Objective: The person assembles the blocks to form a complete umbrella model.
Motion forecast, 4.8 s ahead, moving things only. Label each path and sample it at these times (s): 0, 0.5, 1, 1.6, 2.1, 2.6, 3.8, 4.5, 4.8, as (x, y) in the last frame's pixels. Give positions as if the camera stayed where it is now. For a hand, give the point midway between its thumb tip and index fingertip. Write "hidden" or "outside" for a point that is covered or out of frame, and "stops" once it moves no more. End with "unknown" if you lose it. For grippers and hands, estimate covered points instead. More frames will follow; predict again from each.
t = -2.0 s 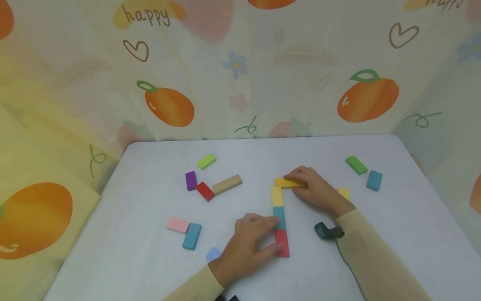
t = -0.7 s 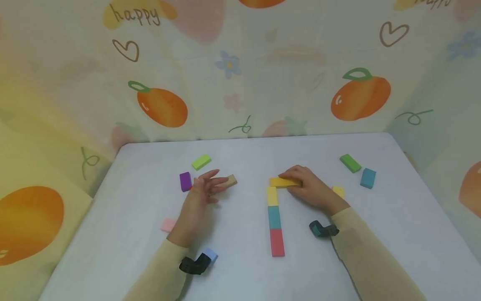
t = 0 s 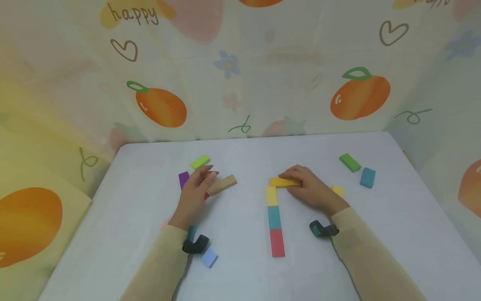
long tan wooden block: (222, 185) (222, 185) (224, 186) (227, 182) (239, 176) (247, 177) (255, 182) stops
left hand: (209, 169) (218, 184) (218, 186) (220, 181) (234, 176) (243, 176) (251, 181) stops

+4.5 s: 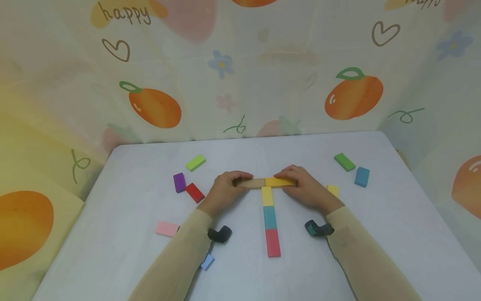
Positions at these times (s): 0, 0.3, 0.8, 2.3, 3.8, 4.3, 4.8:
small dark red block: (195, 192) (195, 192) (195, 192) (195, 192) (201, 194) (205, 190) (211, 182)
left hand: (247, 182) (247, 182) (247, 182) (183, 159) (198, 192) (201, 187) (207, 181)

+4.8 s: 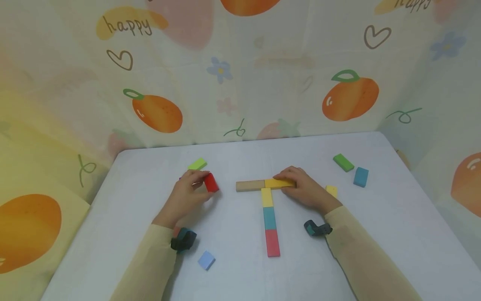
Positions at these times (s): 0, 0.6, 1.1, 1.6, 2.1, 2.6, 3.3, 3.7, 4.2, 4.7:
small dark red block: (211, 183) (224, 178) (228, 179) stops
left hand: (207, 183) (220, 178) (222, 178) (223, 178) (225, 179) (225, 179) (225, 178) (225, 178) (223, 167) (188, 154)

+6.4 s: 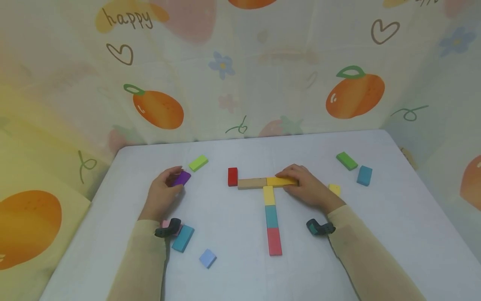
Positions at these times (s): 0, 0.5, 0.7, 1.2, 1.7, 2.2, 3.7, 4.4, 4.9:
purple block: (181, 179) (180, 178) (179, 176) (184, 170) (201, 162) (223, 155) (241, 157) stops
left hand: (179, 176) (177, 175) (175, 173) (180, 168) (196, 160) (221, 152) (239, 156) stops

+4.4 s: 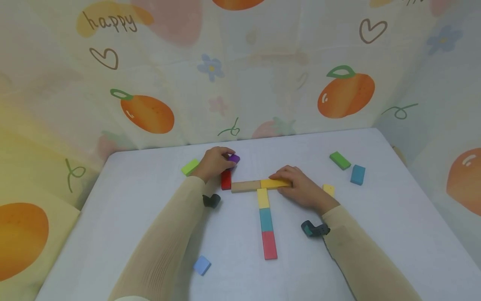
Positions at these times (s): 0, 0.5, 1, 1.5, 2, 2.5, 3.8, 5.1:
left hand: (232, 159) (232, 159) (232, 160) (232, 159) (231, 158) (224, 148) (179, 148) (188, 164)

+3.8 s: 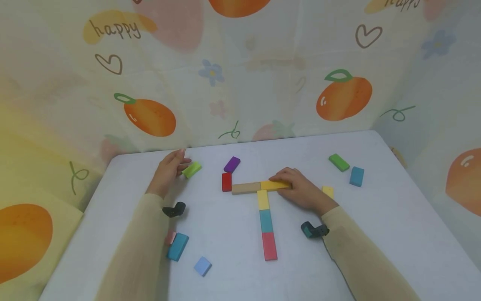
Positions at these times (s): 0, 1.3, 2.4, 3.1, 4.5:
lime green block: (192, 170) (193, 168) (209, 154) (232, 144) (250, 151)
left hand: (181, 150) (190, 167) (207, 153) (229, 144) (246, 152)

